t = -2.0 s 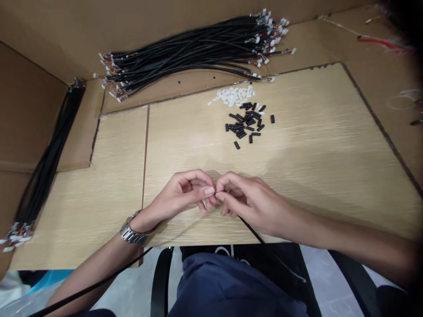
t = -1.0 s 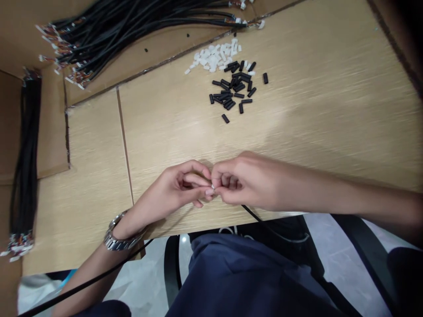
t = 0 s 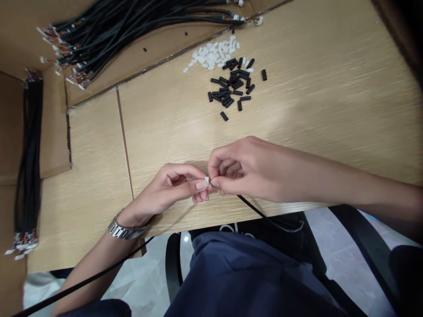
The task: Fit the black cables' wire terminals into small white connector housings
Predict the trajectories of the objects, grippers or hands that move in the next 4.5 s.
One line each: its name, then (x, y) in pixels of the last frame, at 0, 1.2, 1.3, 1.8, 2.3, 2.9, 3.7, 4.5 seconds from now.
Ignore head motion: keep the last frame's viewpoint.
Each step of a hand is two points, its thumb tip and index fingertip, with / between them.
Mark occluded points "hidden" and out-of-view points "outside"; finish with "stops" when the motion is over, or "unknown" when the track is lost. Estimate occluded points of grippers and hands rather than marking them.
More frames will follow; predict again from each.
black cable: (263, 216) (254, 224) (254, 223) (268, 216) (274, 220) (278, 220) (288, 210) (277, 219)
white connector housing: (207, 180) (195, 171) (196, 174) (206, 177) (208, 178) (208, 179) (202, 170) (200, 172)
left hand: (208, 184)/(211, 190) (195, 175)/(199, 181) (195, 176)/(199, 180) (204, 182)/(209, 185) (210, 182)/(213, 187) (209, 183)/(211, 187) (202, 173)/(204, 180) (201, 175)/(202, 181)
right hand: (213, 182)/(216, 188) (210, 184)/(191, 187) (209, 184)/(198, 191) (218, 182)/(219, 188) (219, 183)/(219, 187) (220, 179)/(222, 188) (213, 170)/(214, 177) (210, 173)/(213, 180)

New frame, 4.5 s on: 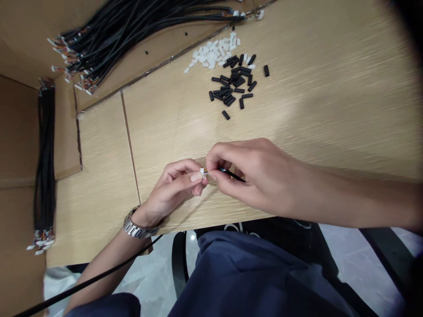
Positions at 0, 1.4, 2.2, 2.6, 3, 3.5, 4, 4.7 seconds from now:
black cable: (281, 219) (279, 216) (277, 222) (278, 226) (277, 225) (280, 220) (278, 223) (274, 224)
left hand: (203, 175)/(204, 181) (201, 174)/(204, 181) (210, 177)/(214, 184) (210, 178)/(214, 185) (209, 177)/(213, 185) (207, 174)/(209, 184) (205, 178)/(203, 162) (200, 172)/(204, 165)
right hand: (212, 172)/(215, 180) (213, 177)/(209, 179) (225, 178)/(218, 182) (228, 176)/(219, 183) (225, 172)/(215, 179) (221, 171)/(213, 175) (210, 165)/(198, 154) (199, 165)/(204, 164)

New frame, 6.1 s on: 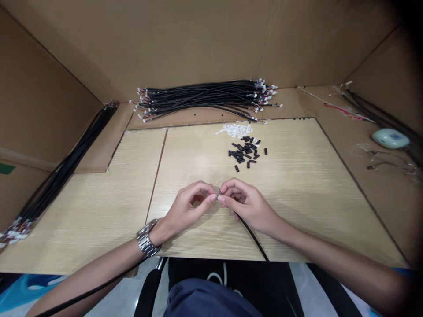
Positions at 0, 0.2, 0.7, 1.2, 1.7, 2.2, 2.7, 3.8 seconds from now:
black cable: (265, 256) (266, 256) (265, 257) (263, 257) (263, 256) (264, 255) (265, 253) (265, 247)
right hand: (219, 198)/(221, 195) (219, 198)/(222, 195) (218, 197)/(221, 196) (220, 200)/(218, 203) (222, 197)/(222, 201) (223, 195)/(223, 201) (222, 197)/(223, 204) (227, 200)/(224, 201)

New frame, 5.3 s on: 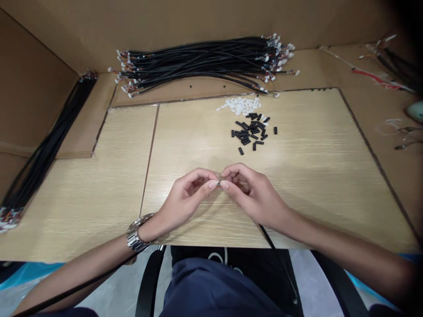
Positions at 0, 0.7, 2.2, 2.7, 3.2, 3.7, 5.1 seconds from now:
black cable: (272, 245) (274, 245) (270, 246) (264, 245) stops
left hand: (218, 183)/(220, 184) (213, 190)/(220, 185) (216, 193)/(218, 189) (217, 186)/(217, 188) (219, 192)/(221, 187) (219, 191)/(223, 185) (217, 191)/(215, 200)
right hand: (224, 183)/(222, 184) (224, 182)/(224, 186) (225, 187)/(225, 191) (226, 193)/(224, 196) (226, 191)/(224, 195) (228, 189)/(227, 191) (228, 197)/(222, 202)

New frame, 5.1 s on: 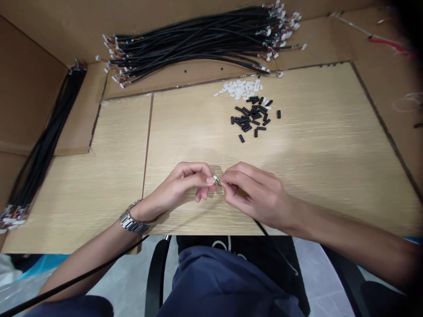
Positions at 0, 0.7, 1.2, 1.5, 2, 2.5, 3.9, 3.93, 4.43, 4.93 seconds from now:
black cable: (265, 233) (266, 233) (265, 233) (263, 235) (261, 235) (262, 234) (224, 204) (224, 203) (221, 199) (242, 103)
white connector housing: (215, 179) (216, 180) (213, 175) (214, 180) (215, 180) (216, 181) (151, 121) (149, 120) (127, 114) (23, 109)
left hand: (215, 180)/(214, 190) (217, 183)/(214, 193) (215, 177)/(209, 188) (214, 180)/(209, 191) (214, 181)/(209, 191) (216, 182)/(209, 193) (153, 125)/(153, 132) (150, 123)/(150, 130) (128, 113)/(128, 123) (23, 118)/(53, 127)
right hand: (227, 186)/(221, 191) (225, 186)/(220, 190) (221, 177)/(221, 185) (227, 186)/(222, 193) (229, 187)/(224, 197) (228, 187)/(224, 196) (214, 195)/(211, 200) (214, 195)/(211, 199) (213, 201)/(216, 200) (262, 118)/(252, 125)

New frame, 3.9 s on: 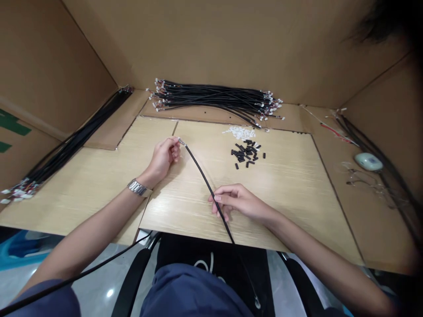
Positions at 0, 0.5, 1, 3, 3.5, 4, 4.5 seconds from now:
black cable: (219, 209) (217, 206) (243, 145) hidden hidden hidden hidden
white connector housing: (179, 139) (167, 132) (137, 123) hidden hidden hidden hidden
black cable: hidden hidden hidden outside (185, 183) (205, 197) (205, 191)
short black sleeve: hidden hidden hidden (256, 154) (272, 149) (249, 165) (250, 159)
left hand: (179, 142)/(177, 146) (167, 132)/(165, 138) (137, 128)/(142, 134) outside/(5, 75) (188, 185)/(191, 186) (269, 162)/(265, 164) (253, 160)/(246, 169)
right hand: (214, 199)/(210, 204) (212, 204)/(214, 206) (253, 155)/(247, 158) (258, 154)/(254, 157) (278, 149)/(261, 146) (244, 167)/(241, 174) (251, 166)/(246, 148)

